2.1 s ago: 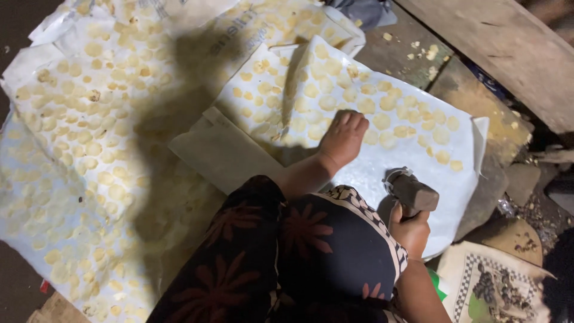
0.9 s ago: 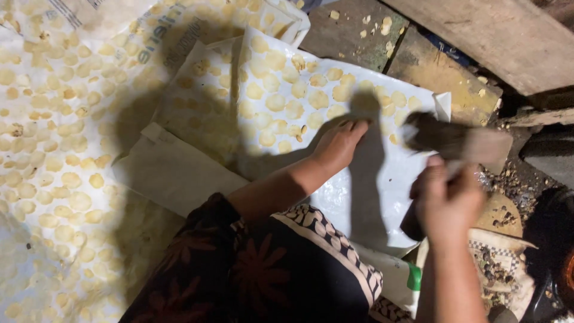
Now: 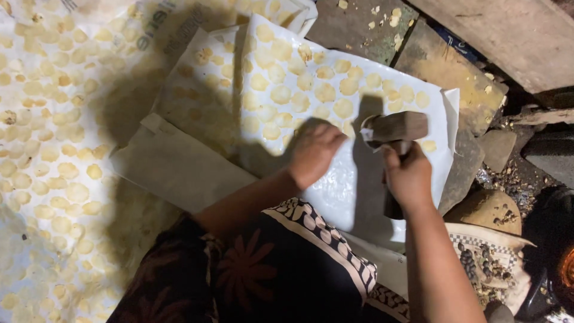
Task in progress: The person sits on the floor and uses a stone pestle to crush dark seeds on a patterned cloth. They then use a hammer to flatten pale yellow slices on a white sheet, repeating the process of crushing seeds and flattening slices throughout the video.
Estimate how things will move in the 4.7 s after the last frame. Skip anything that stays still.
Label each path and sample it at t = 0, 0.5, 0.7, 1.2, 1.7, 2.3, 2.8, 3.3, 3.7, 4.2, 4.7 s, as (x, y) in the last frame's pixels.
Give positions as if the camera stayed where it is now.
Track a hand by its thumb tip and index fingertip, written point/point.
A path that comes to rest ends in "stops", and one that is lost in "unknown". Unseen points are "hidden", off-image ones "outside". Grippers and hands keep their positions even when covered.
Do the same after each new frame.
metal hammer with brown handle: (396, 139) (377, 159) (408, 141) (415, 126) (366, 139) (363, 136) (377, 147) (408, 193) stops
left hand: (336, 142)/(343, 135) (316, 133)/(317, 118) (303, 130)/(303, 123) (332, 142)/(334, 124) (316, 122)/(317, 103) (320, 128)/(319, 104) (335, 142)/(326, 107) (321, 127)/(326, 102) (251, 91)/(265, 77) (302, 217)/(323, 206) (308, 230)/(328, 204)
right hand: (385, 149)/(397, 152) (367, 165)/(383, 167) (387, 153)/(401, 160) (395, 142)/(401, 156) (358, 151)/(373, 147) (353, 153)/(371, 150) (358, 163)/(373, 164) (425, 222)/(420, 225) outside outside outside

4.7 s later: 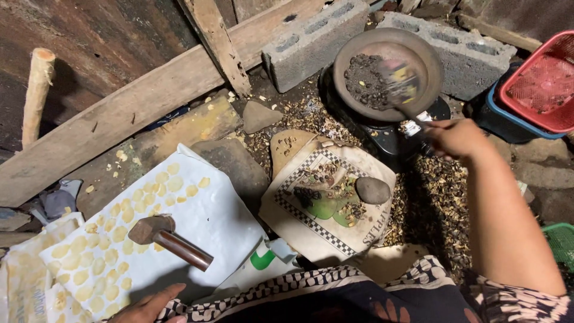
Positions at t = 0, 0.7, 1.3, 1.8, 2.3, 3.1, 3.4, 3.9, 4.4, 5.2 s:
perforated metal ladle: (402, 94) (412, 89) (395, 70) (415, 73) (380, 98) stops
round grey stone pestle: (372, 190) (372, 190) (372, 190) (372, 190) (338, 184) (353, 199) (358, 198) (326, 207) (327, 204) (325, 198)
left hand: outside/(179, 288) outside/(175, 292) outside/(172, 293) outside/(171, 295) (275, 230)/(277, 205) (283, 204)/(283, 196) (324, 208)/(322, 189) (307, 205)/(305, 196) (308, 208)/(308, 201) (304, 204)/(304, 198)
right hand: (429, 132)/(424, 132) (437, 135)/(435, 129) (429, 140)/(430, 121) (435, 135)/(436, 123) (344, 185)/(335, 170) (349, 213)/(350, 187) (351, 190)/(354, 184) (326, 217)/(325, 196) (325, 216)/(326, 197) (322, 205)/(323, 187)

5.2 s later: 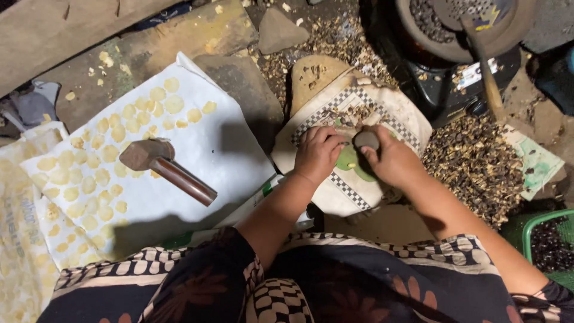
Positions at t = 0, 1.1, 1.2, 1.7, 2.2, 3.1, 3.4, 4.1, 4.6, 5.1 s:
round grey stone pestle: (366, 141) (358, 140) (357, 147) (360, 135) (368, 136) (356, 136) (354, 131) (359, 131) stops
left hand: (342, 145)/(344, 138) (335, 146)/(334, 139) (341, 146)/(340, 140) (336, 140)/(340, 131) (345, 143)/(342, 132) (333, 141)/(336, 131) (327, 142)/(329, 130) (332, 142)/(333, 130) (340, 143)/(338, 135) (330, 142)/(331, 131)
right hand: (365, 150)/(369, 128) (359, 158)/(356, 141) (362, 162)/(362, 142) (361, 144)/(367, 122) (367, 147)/(374, 124) (356, 150)/(360, 127) (355, 142)/(361, 119) (355, 141)/(365, 118) (363, 151)/(367, 129) (358, 140)/(366, 121)

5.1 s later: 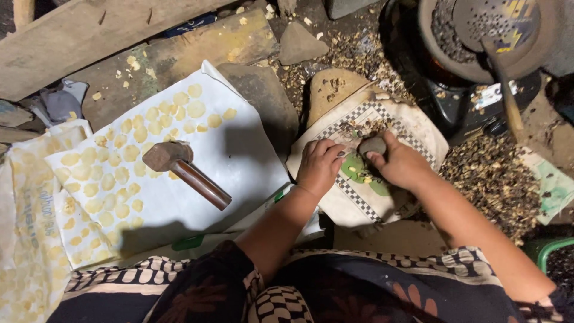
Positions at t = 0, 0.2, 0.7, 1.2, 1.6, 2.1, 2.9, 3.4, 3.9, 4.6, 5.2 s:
round grey stone pestle: (372, 147) (361, 148) (359, 146) (362, 144) (367, 150) (365, 153) (338, 149) (357, 145) (355, 145) (352, 142) (345, 146)
left hand: (343, 157)/(345, 146) (342, 157)/(343, 150) (338, 154)/(339, 143) (341, 153)/(337, 144) (340, 154)/(340, 145) (333, 156)/(331, 144) (329, 155)/(326, 148) (337, 156)/(335, 149) (330, 156)/(333, 147) (337, 156)/(335, 144) (333, 154)/(331, 148)
right hand: (372, 157)/(380, 139) (365, 164)/(370, 142) (361, 158)/(364, 134) (361, 155)/(372, 137) (364, 153)/(378, 140) (364, 161)/(373, 141) (347, 161)/(345, 141) (357, 157)/(358, 145) (355, 154)/(364, 134) (355, 159)/(360, 138) (350, 165)/(357, 146)

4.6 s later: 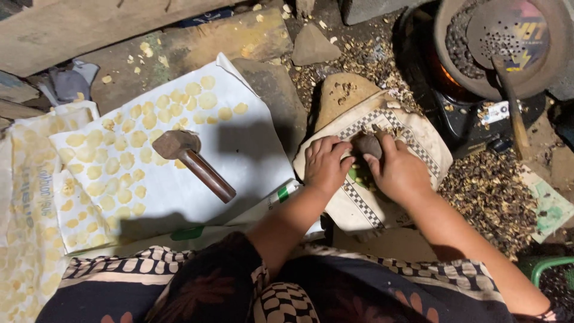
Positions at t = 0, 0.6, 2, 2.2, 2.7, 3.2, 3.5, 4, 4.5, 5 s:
perforated metal ladle: (502, 54) (502, 54) (502, 54) (502, 54) (502, 54) (502, 54) (502, 54) (502, 54) (502, 54) (555, 54)
round grey stone pestle: (367, 146) (359, 150) (352, 137) (355, 140) (347, 135) (346, 138) (389, 131) (381, 130) (399, 139) (414, 147)
left hand: (349, 158)/(348, 146) (345, 156)/(344, 150) (334, 154)/(334, 145) (334, 154)/(336, 146) (329, 148)/(327, 131) (340, 158)/(337, 152) (343, 160)/(340, 152) (345, 142)/(346, 132) (341, 156)/(345, 140) (349, 160)/(353, 143)
right hand: (369, 162)/(375, 143) (362, 168)/(370, 151) (354, 154)/(355, 132) (355, 151)/(360, 133) (350, 150)/(353, 127) (347, 153)/(355, 134) (382, 140)/(397, 123) (376, 142)/(388, 122) (392, 153)/(396, 127) (527, 130)/(523, 123)

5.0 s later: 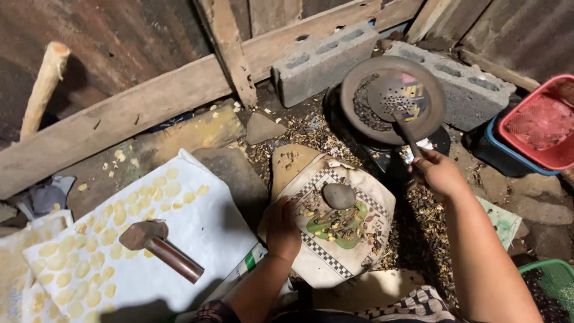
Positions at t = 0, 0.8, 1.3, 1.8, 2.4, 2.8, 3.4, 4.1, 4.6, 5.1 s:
perforated metal ladle: (398, 109) (393, 110) (420, 106) (407, 83) (424, 102) (402, 116) stops
round grey stone pestle: (339, 196) (339, 196) (339, 196) (339, 196) (339, 196) (335, 197) (357, 196) stops
left hand: (295, 216)/(293, 201) (294, 214)/(294, 201) (293, 213)/(293, 199) (291, 213)/(293, 199) (287, 206)/(285, 193) (288, 197)/(281, 192) (299, 211)/(300, 209) (319, 229)/(318, 223) (295, 205)/(299, 215) (302, 211)/(304, 208)
right hand: (418, 160)/(416, 155) (411, 156)/(412, 145) (435, 157)/(438, 146) (423, 162)/(427, 140) (421, 156)/(424, 149) (332, 208)/(327, 186) (331, 226)/(330, 226) (327, 218)/(329, 213) (339, 213)/(335, 208) (339, 215)/(335, 210)

